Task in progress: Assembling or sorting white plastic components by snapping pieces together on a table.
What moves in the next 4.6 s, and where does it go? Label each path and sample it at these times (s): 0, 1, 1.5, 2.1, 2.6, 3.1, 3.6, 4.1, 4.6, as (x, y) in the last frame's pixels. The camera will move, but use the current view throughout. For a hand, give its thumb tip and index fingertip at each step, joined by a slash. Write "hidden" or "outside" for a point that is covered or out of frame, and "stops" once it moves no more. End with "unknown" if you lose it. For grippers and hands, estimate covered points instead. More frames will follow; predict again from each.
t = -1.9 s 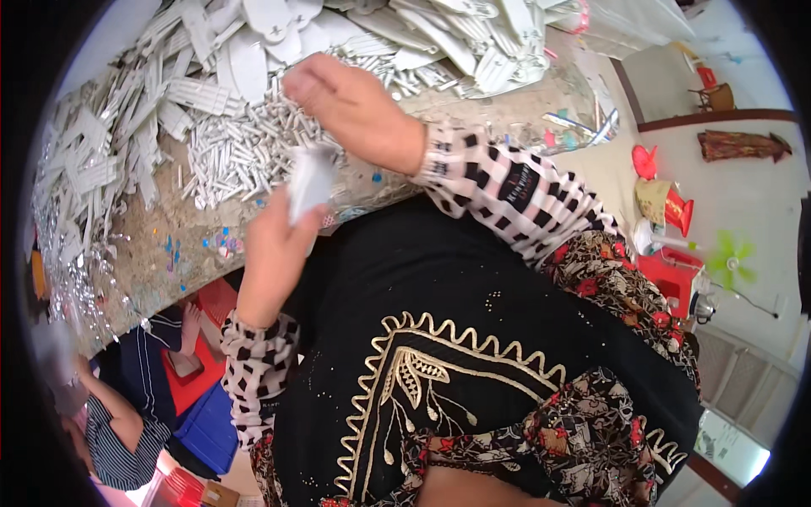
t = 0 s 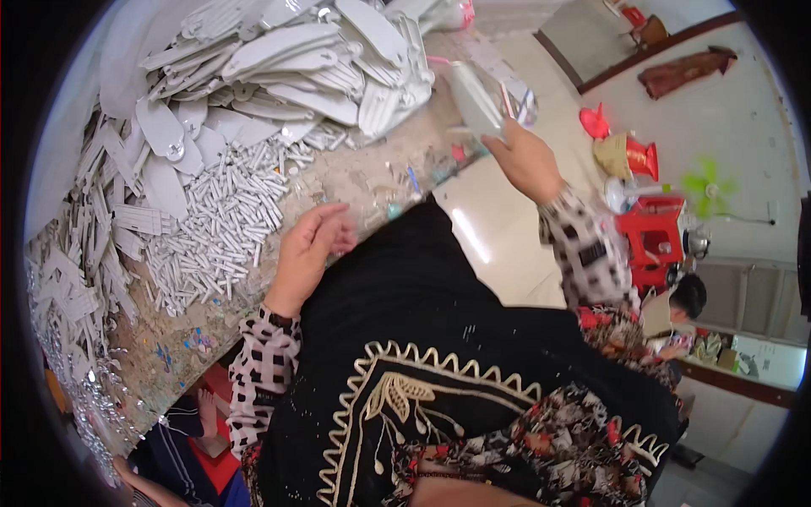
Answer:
white hinged plastic assembly: (476, 101) (462, 142) (606, 79) (365, 209) hidden hidden hidden hidden hidden
left hand: (333, 218)/(344, 207) (339, 228)/(347, 210) (340, 228)/(347, 213) (339, 230)/(345, 213) (341, 234)/(346, 216) (326, 245)/(334, 233) (318, 250)/(324, 237) stops
right hand: (502, 141)/(505, 137) (524, 229)/(457, 231) (531, 129)/(540, 119) (427, 223)/(421, 224) (338, 105)/(307, 115) (268, 235)/(265, 227) (251, 145)/(241, 127) (259, 154)/(250, 128) (207, 135)/(208, 117)

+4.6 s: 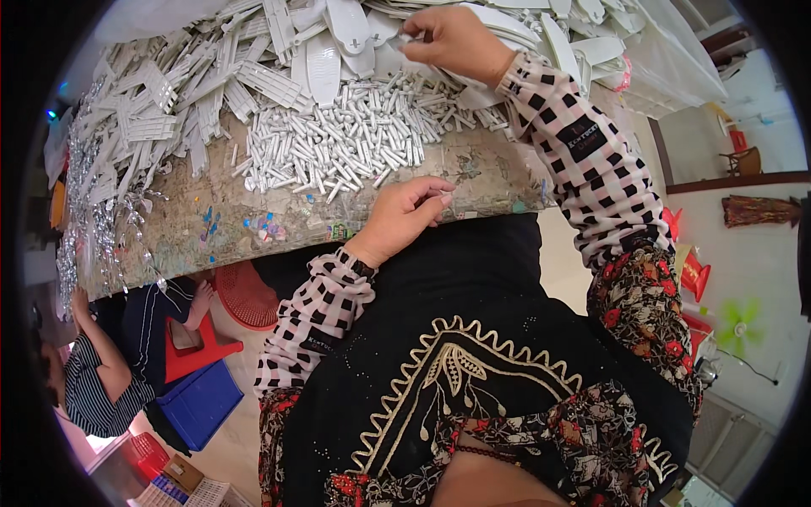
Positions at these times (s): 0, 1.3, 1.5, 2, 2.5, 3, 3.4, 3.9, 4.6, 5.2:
white curved plastic cover with wavy ridges: (395, 56) (425, 168) (430, 169) stops
white curved plastic cover with wavy ridges: hidden hidden hidden hidden (562, 68) (569, 91) (564, 87) (572, 83) (576, 73) (458, 63)
right hand: (408, 48)/(412, 35) (509, 99)/(517, 79) (582, 82)/(602, 83) (518, 75)/(555, 69) (548, 80)/(570, 78) (596, 93)/(589, 89) (562, 100)/(573, 88) (571, 101)/(592, 84) (586, 97)/(598, 73) (500, 98)/(497, 67)

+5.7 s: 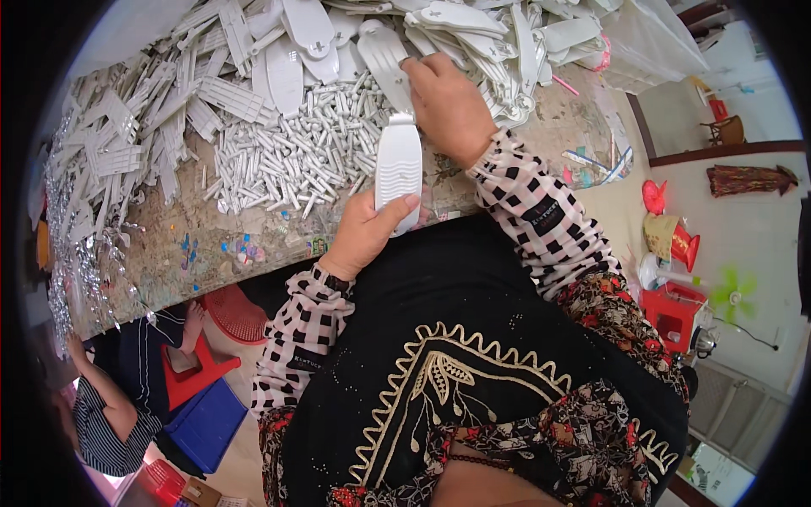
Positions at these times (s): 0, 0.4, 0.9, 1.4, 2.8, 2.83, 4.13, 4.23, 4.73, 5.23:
white curved plastic cover with wavy ridges: (399, 174) (383, 167) (382, 162) (456, 120) (320, 159) (321, 160) (328, 206) (332, 205) (310, 201) (292, 208)
white ribbed plastic base: hidden hidden hidden hidden (299, 208) (300, 213) (306, 234) (305, 234) (292, 219) (271, 215)
left hand: (410, 197)/(418, 191) (399, 183)/(410, 178) (363, 191)/(412, 184) (298, 169)/(293, 148) (235, 170)/(289, 139) (240, 168)/(292, 143) (280, 218)/(273, 160) (280, 219)/(272, 161) (273, 204)/(274, 153) (293, 199)/(259, 155)
right hand: (418, 87)/(407, 67) (402, 146)/(397, 138) (404, 141)/(387, 144) (438, 131)/(427, 96) (345, 214)/(324, 134) (341, 215)/(322, 137) (362, 252)/(328, 195) (371, 249)/(334, 187) (340, 256)/(313, 187) (332, 253)/(299, 189)

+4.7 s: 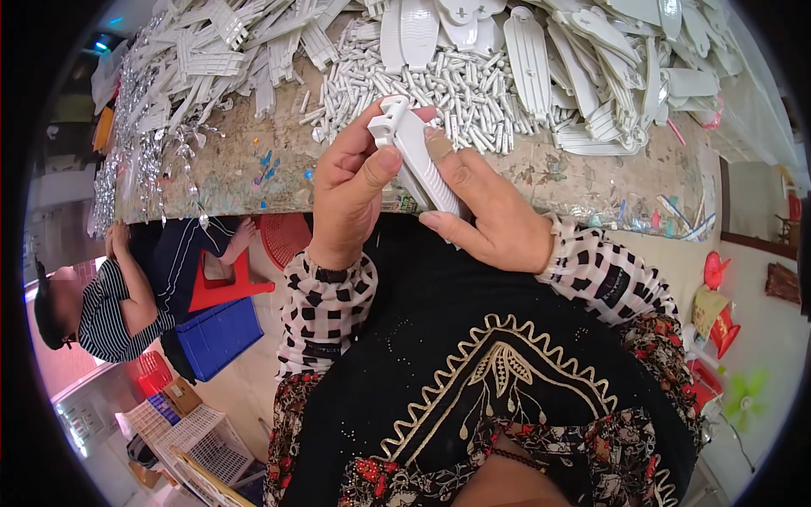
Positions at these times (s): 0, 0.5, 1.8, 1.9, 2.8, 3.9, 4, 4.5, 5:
white curved plastic cover with wavy ridges: (424, 157) (405, 158) (410, 214) (402, 213) (436, 194) (435, 207) (430, 209) (396, 198) (500, 158)
white ribbed plastic base: (402, 169) (380, 157) (396, 209) (388, 208) (429, 188) (429, 202) (425, 205) hidden hidden
small white plastic pin: hidden hidden hidden hidden (453, 176) hidden hidden (386, 135) hidden
left hand: (391, 147)/(400, 98) (410, 150)/(381, 95) (412, 237)/(405, 220) (405, 231)/(398, 215) (416, 218)/(410, 201) (417, 223)/(415, 199) (415, 224)/(415, 198) (407, 194)/(396, 160) (494, 136)/(492, 107)
right hand: (435, 221)/(431, 145) (429, 215)/(420, 141) (448, 151)/(451, 139) (436, 139)/(444, 127) (470, 176)/(468, 165) (379, 151)/(392, 145) (378, 157)/(393, 150) (421, 137)/(427, 119) (518, 223)/(507, 210)

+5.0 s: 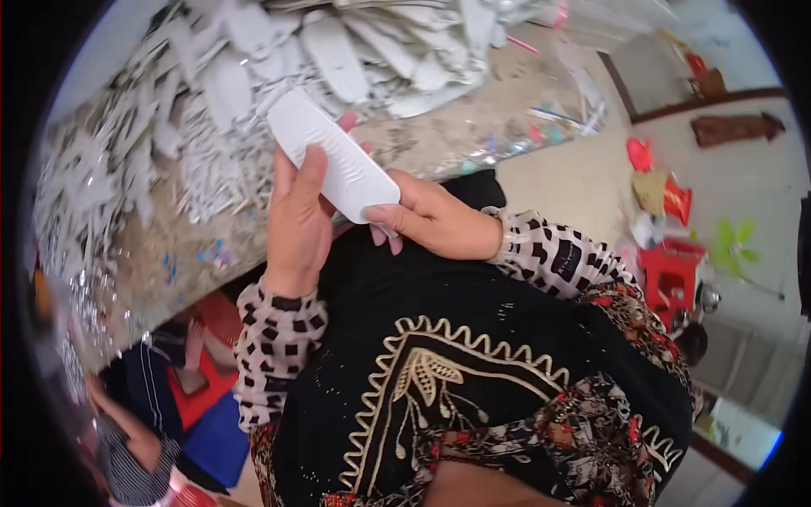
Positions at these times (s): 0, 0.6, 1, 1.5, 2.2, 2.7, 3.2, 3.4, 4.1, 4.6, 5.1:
white curved plastic cover with wavy ridges: (333, 157) (639, 76) (621, 65) (738, 127) (573, 70) (337, 173) (353, 180) (424, 127) hidden hidden hidden
left hand: (310, 141)/(312, 115) (299, 199)/(312, 182) (302, 202)/(314, 187) (307, 203)/(322, 190) (314, 203)/(328, 190) (264, 185)/(329, 113) (315, 197)/(344, 118) (306, 194)/(317, 148) (278, 238)/(288, 207) (265, 246)/(273, 219) (261, 246)/(268, 220)
right hand: (379, 207)/(368, 200) (619, 117)/(615, 115) (599, 114)/(596, 114) (664, 137)/(655, 131) (568, 135)/(573, 129) (412, 210)/(385, 226) (425, 223)/(392, 227) (491, 176)/(460, 177) (361, 125)/(344, 112) (327, 121)/(324, 108) (406, 3)/outside

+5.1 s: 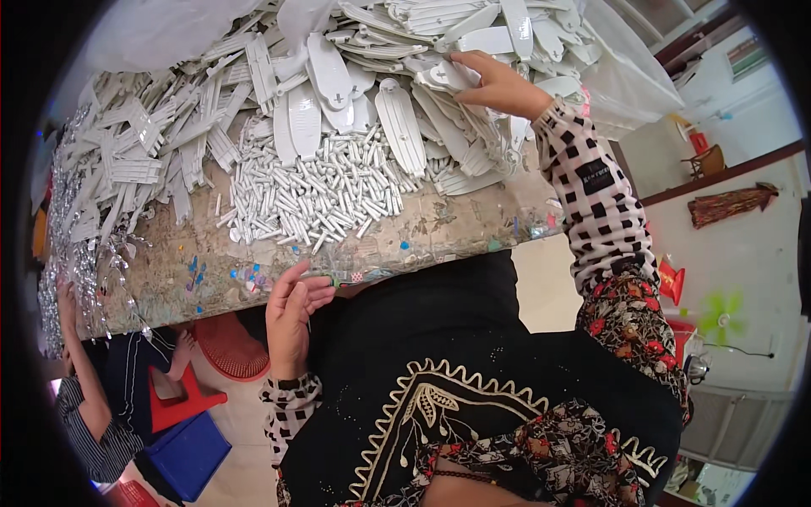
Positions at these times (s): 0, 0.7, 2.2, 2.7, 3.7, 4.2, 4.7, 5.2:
white curved plastic cover with wavy ridges: (446, 74) (333, 252) (376, 246) (351, 166) (395, 204) (368, 236) (357, 257) (362, 264)
white ribbed plastic base: hidden hidden (204, 159) (277, 196) (338, 254) (336, 263) (336, 269) (339, 284)
left hand: (299, 285)/(306, 263) (303, 225)/(329, 206) (198, 194)/(196, 198) (247, 276)/(261, 269) (360, 254)/(321, 202) (305, 236)/(306, 195) (323, 262)/(312, 198) (330, 285)/(313, 208)
right hand: (458, 92)/(449, 55) (371, 285)/(357, 301) (392, 270)/(378, 231) (371, 194)/(343, 182) (416, 237)/(382, 197) (396, 293)/(373, 228) (388, 310)/(361, 243) (394, 311)/(360, 248)

